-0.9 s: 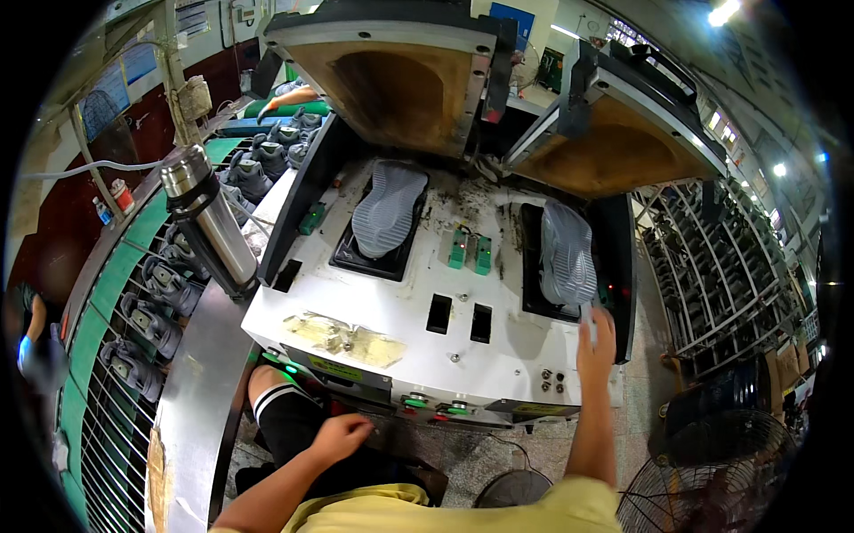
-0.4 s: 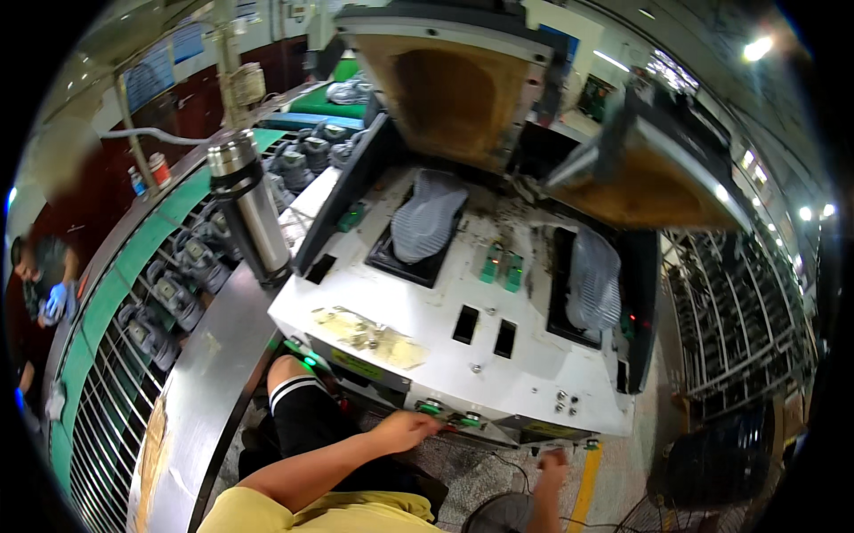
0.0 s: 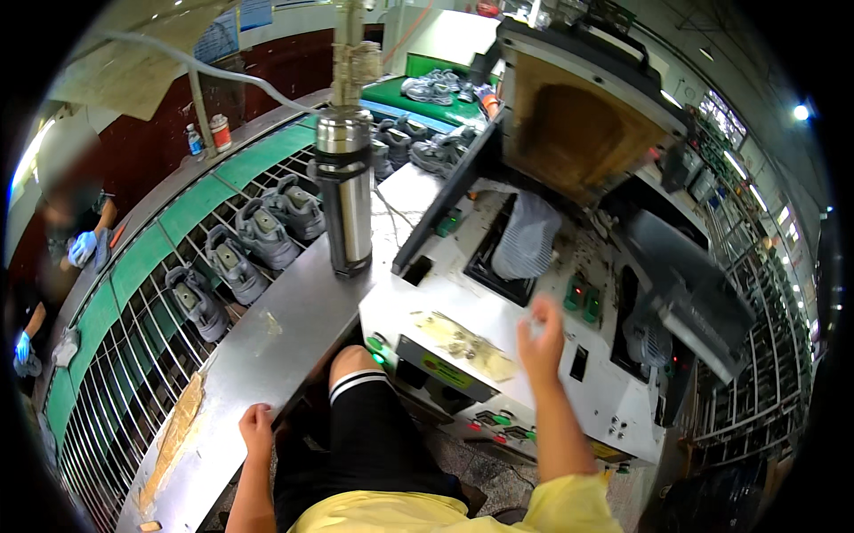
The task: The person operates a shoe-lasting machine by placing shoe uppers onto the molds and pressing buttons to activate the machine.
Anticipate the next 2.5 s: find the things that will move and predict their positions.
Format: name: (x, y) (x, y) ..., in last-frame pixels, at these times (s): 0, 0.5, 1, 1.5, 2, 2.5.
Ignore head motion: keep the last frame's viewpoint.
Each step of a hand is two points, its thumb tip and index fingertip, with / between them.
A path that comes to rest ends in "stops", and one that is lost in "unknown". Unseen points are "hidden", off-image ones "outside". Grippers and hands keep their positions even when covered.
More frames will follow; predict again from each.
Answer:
gray sneaker: (527, 237) (546, 253) (559, 262) (204, 398) (182, 431) (164, 354)
left hand: (261, 407)/(268, 411) (253, 430)/(257, 433) (252, 418)/(256, 422) (188, 466)/(209, 416) (204, 459)/(179, 457) (175, 361)/(153, 367)
right hand: (521, 322)/(537, 302) (542, 225)/(566, 215) (561, 277)/(608, 276) (270, 426)/(253, 366) (373, 314)/(358, 297) (373, 320)/(370, 313)

